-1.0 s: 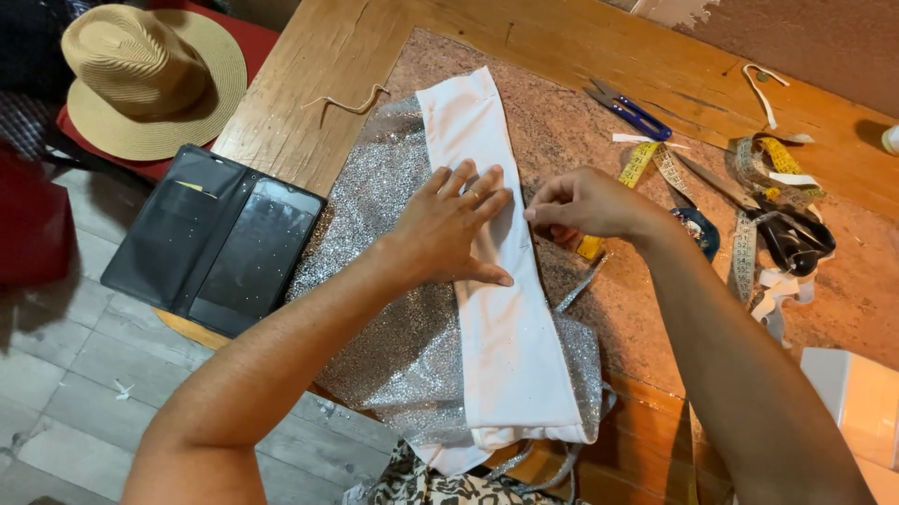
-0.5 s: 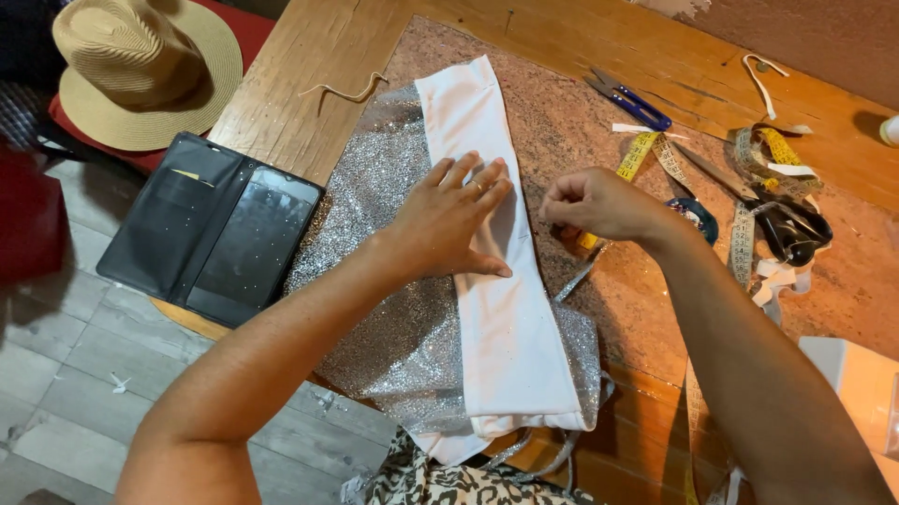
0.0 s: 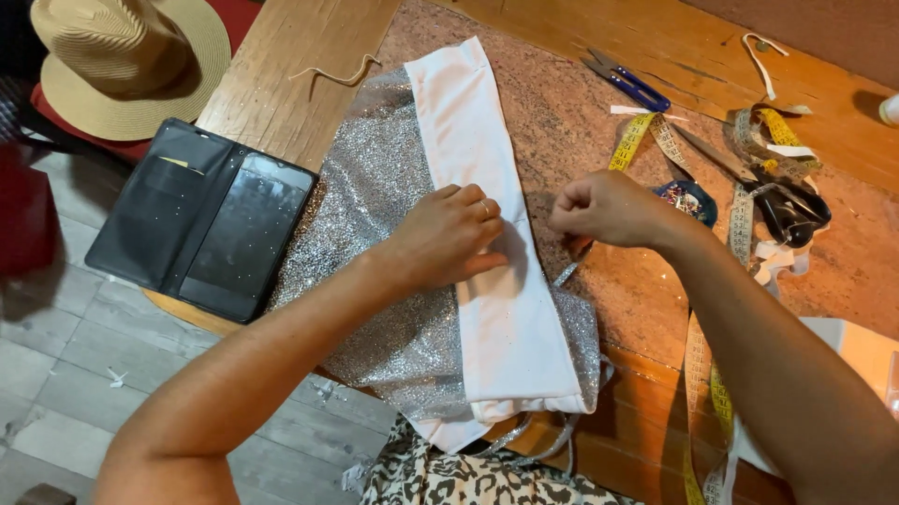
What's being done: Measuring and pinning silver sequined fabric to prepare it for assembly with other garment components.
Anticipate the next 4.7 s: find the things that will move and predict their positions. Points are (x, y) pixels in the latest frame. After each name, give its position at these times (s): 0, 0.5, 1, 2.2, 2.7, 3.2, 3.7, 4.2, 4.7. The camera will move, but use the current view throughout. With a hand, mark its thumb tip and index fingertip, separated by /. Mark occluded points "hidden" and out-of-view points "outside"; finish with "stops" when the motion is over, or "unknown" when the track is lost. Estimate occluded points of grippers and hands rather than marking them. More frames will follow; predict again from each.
left hand: (507, 266)/(496, 237) (513, 308)/(509, 269) (518, 307)/(513, 266) (442, 196)/(436, 180) (449, 198)/(445, 178) (523, 270)/(508, 213) (521, 270)/(509, 213) (520, 270)/(510, 213) (520, 240)/(515, 192)
right hand: (542, 228)/(558, 240) (535, 258)/(551, 265) (631, 236)/(674, 249) (564, 195)/(571, 201) (528, 196)/(529, 194) (517, 186)/(522, 189) (511, 185)/(523, 193) (508, 193)/(525, 203) (607, 168)/(636, 156)

